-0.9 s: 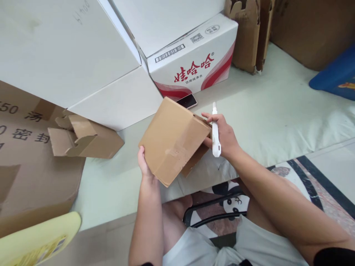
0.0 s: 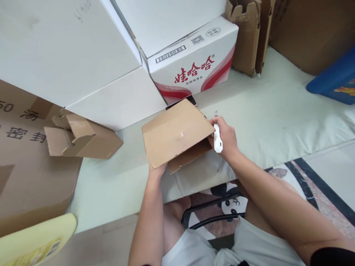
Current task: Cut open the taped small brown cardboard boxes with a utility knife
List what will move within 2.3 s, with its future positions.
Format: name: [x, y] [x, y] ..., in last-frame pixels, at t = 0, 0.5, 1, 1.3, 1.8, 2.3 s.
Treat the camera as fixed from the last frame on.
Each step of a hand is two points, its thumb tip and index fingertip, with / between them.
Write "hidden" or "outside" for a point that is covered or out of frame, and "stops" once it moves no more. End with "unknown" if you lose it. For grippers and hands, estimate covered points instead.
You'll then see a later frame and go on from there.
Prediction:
left hand: [170, 151]/[159, 143] [163, 143]/[157, 143] [166, 152]/[156, 143] [167, 151]/[156, 142] [162, 148]/[155, 141] [156, 147]/[155, 141]

